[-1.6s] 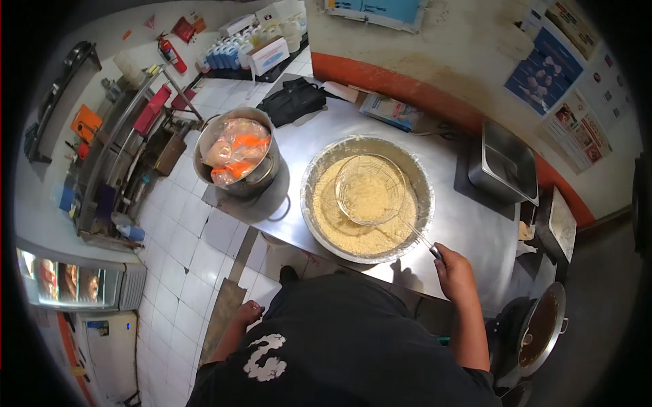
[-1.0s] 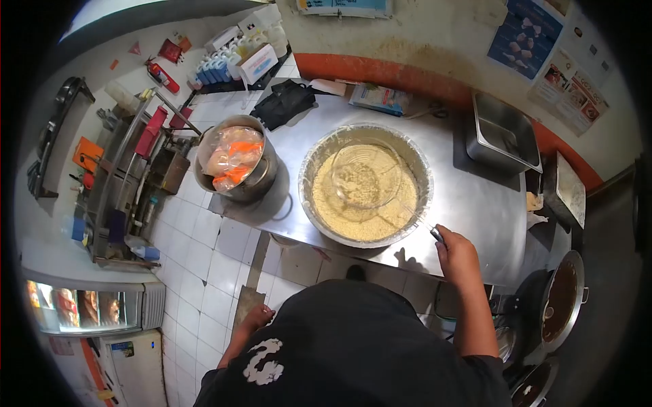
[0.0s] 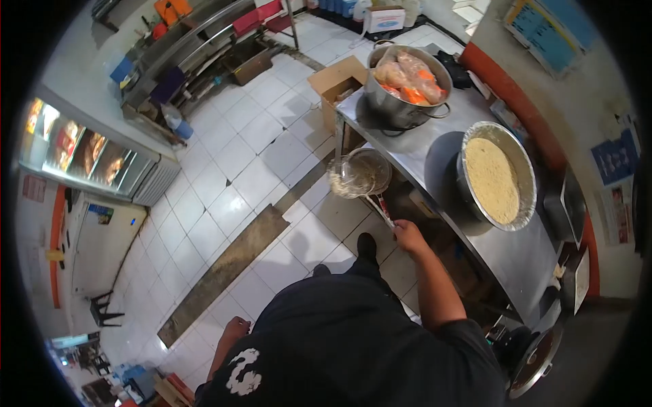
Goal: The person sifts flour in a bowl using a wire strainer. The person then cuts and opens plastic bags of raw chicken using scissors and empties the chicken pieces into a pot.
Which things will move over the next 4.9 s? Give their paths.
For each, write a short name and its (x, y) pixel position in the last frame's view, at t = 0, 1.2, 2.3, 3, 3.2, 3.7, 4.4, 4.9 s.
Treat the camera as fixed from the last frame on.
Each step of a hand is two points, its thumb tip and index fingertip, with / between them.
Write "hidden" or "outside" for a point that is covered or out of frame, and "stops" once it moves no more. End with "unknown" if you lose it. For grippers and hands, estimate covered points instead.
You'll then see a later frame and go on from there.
large metal bowl of flour: (495, 177) (495, 177) (497, 176) (476, 166) stops
left hand: (251, 322)/(244, 325) (284, 344)/(279, 347) (259, 267)/(253, 272) (254, 288)/(252, 289) (252, 288)/(250, 287) (246, 293)/(245, 288) (198, 113)/(207, 101) (168, 128)/(183, 123)
right hand: (390, 229)/(390, 226) (397, 197)/(400, 197) (509, 234)/(510, 228) (455, 257)/(456, 260) (397, 326)/(406, 321) (406, 281)/(398, 277) (200, 69)/(179, 66) (160, 100)/(151, 104)

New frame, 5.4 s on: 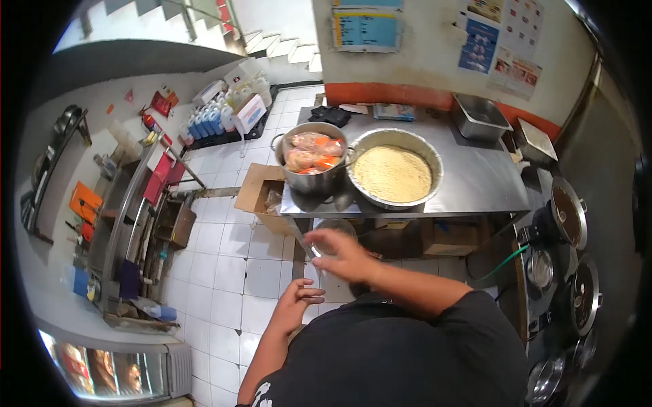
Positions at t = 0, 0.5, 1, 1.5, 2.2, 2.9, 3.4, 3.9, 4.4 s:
black-handled scissors: hidden (445, 106) (437, 108) (431, 118) (445, 142) hidden hidden hidden (448, 140)
plastic bag of raw chicken: (317, 143) (317, 143) (317, 143) (317, 143) (317, 143) (315, 154) (325, 155) (319, 142) (319, 146)
left hand: (309, 301)/(311, 282) (371, 208)/(362, 203) (368, 219)/(350, 223) (342, 178)/(327, 159) (348, 190)/(337, 171) (284, 164)/(288, 160) (300, 129)/(302, 122) (297, 107)/(298, 101) (310, 117)/(306, 109)
right hand: (312, 265)/(308, 237) (440, 165)/(444, 161) (435, 120)/(436, 115) (432, 122)/(434, 114) (450, 148)/(448, 144) (375, 146)/(370, 130) (327, 139)/(330, 136) (315, 107)/(322, 108) (332, 128)/(335, 121)

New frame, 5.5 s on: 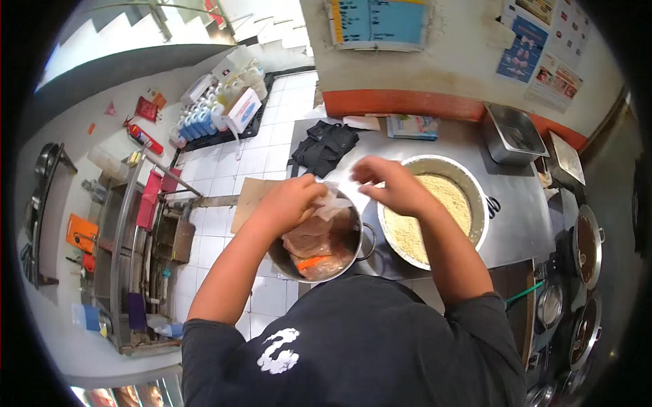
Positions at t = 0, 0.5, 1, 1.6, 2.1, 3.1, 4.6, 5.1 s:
black-handled scissors: (491, 206) (488, 200) (488, 207) (489, 217) (491, 227) stops
plastic bag of raw chicken: (316, 226) (312, 212) (308, 228) (285, 223) (235, 170) (313, 159) hidden hidden
plastic bag of raw chicken: (321, 226) (321, 226) (321, 226) (321, 226) (321, 226) (321, 226) (313, 157) hidden
plastic bag of raw chicken: (321, 265) (321, 265) (321, 265) (321, 265) (321, 265) (321, 265) (321, 265) (311, 155)
left hand: (315, 211)/(321, 196) (291, 189)/(292, 184) (299, 219)/(296, 206) (259, 203)/(261, 192) (204, 101)/(198, 95) (318, 135)/(313, 119) (292, 145)/(288, 139) (297, 151)/(291, 136)
right hand: (361, 190)/(357, 172) (498, 212)/(497, 204) (488, 218)/(493, 212) (490, 204)/(497, 190) (328, 241)/(329, 237) (486, 248)/(490, 237) (439, 258)/(441, 241) (327, 255)/(325, 237)

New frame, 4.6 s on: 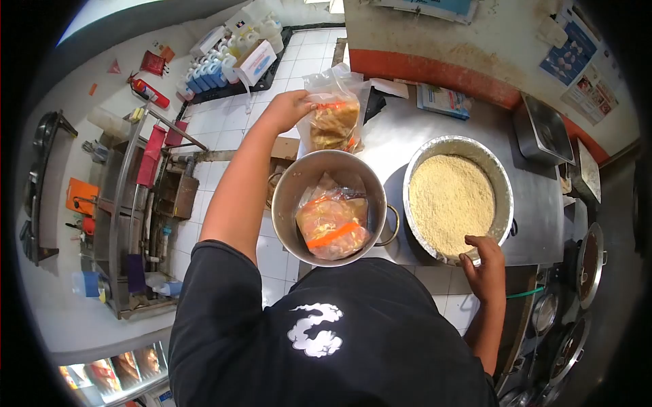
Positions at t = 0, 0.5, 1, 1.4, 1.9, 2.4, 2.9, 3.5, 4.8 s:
plastic bag of raw chicken: (332, 224) (334, 118) (339, 114) stops
plastic bag of raw chicken: hidden (319, 223) (327, 230) (318, 223) (301, 208) (327, 230) (321, 225) (323, 207) (322, 215)
left hand: (313, 105)/(308, 97) (317, 112)/(310, 94) (323, 124)/(320, 102) (320, 124)/(313, 99) (295, 231)/(301, 224) (283, 234)/(288, 227) (299, 218)/(303, 212) (319, 192)/(322, 185) (318, 196)/(313, 190)
right hand: (464, 258)/(470, 241) (344, 238)/(343, 217) (312, 203)/(328, 185) (324, 196)/(327, 193) (320, 242)/(315, 234) (341, 201)/(343, 192) (341, 199)/(344, 192) (340, 172)/(336, 149) (339, 189)/(343, 188)

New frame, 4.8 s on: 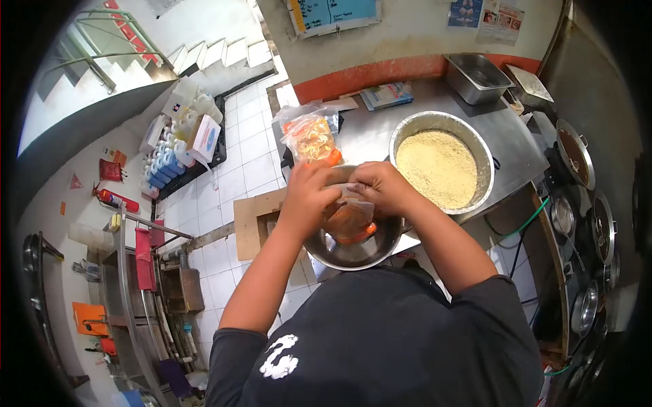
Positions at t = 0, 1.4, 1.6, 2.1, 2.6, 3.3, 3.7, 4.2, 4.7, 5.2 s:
black-handled scissors: (496, 163) (495, 156) (498, 163) (519, 153) (458, 174) (420, 192) (409, 194) (398, 193) (372, 214) (462, 205)
plastic bag of raw chicken: (348, 216) (333, 225) (335, 224) (340, 228) (340, 233) (350, 227) (350, 226) (357, 230) (361, 232) (357, 223)
clear plastic bag top: hidden hidden hidden hidden hidden hidden hidden hidden (348, 208) (221, 202)
left hand: (338, 201)/(332, 197) (357, 182)/(362, 155) (359, 182)/(361, 167) (364, 203)/(361, 202) (369, 233)/(366, 233) (368, 201)/(369, 203) (365, 202)/(368, 204) (375, 193)/(378, 196) (370, 174)/(369, 174) (186, 212)/(179, 212)
right hand: (352, 189)/(354, 187) (494, 169)/(494, 162) (499, 177)/(499, 167) (518, 170)/(510, 157) (466, 204)/(452, 178) (434, 207)/(418, 191) (421, 207)/(410, 195) (409, 207)/(398, 196) (372, 212)/(363, 204) (478, 149)/(469, 130)

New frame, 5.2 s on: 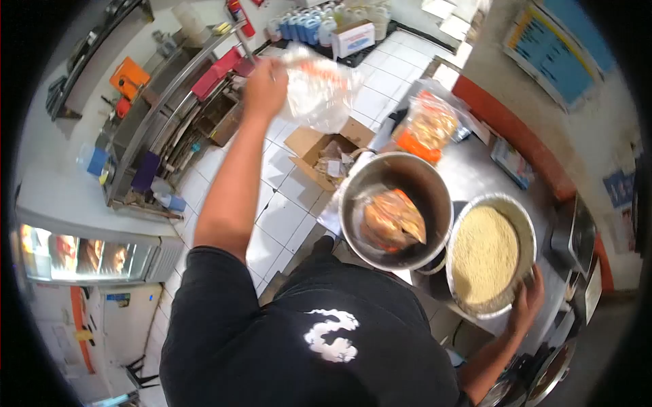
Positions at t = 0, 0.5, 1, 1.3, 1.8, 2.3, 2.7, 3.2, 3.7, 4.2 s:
black-handled scissors: (464, 300) (506, 364) (484, 365) (500, 326) (500, 315) stops
plastic bag of raw chicken: (391, 219) (391, 219) (391, 219) (405, 221) (388, 219) (443, 215) (390, 210) (389, 211) (394, 210) (372, 156)
clear plastic bag top: (318, 90) (319, 156) (328, 157) (337, 157) (337, 157) (337, 157) (337, 157) (337, 157) hidden hidden
left hand: (282, 68)/(278, 63) (311, 148)/(304, 147) (351, 132)/(352, 122) (390, 244)/(407, 222) (403, 221)/(405, 218) (471, 210)/(456, 191) (373, 205)/(384, 186) (366, 223)/(365, 219) (404, 191)/(407, 185) (354, 120)/(356, 114)
right hand: (522, 284)/(534, 264) (502, 368)/(506, 367) (472, 370)/(477, 370) (491, 331)/(496, 333) (498, 319)/(509, 318) (411, 286)/(501, 235) (420, 229)/(427, 214) (413, 195)/(417, 190) (440, 204)/(444, 201) (462, 209)/(470, 198)

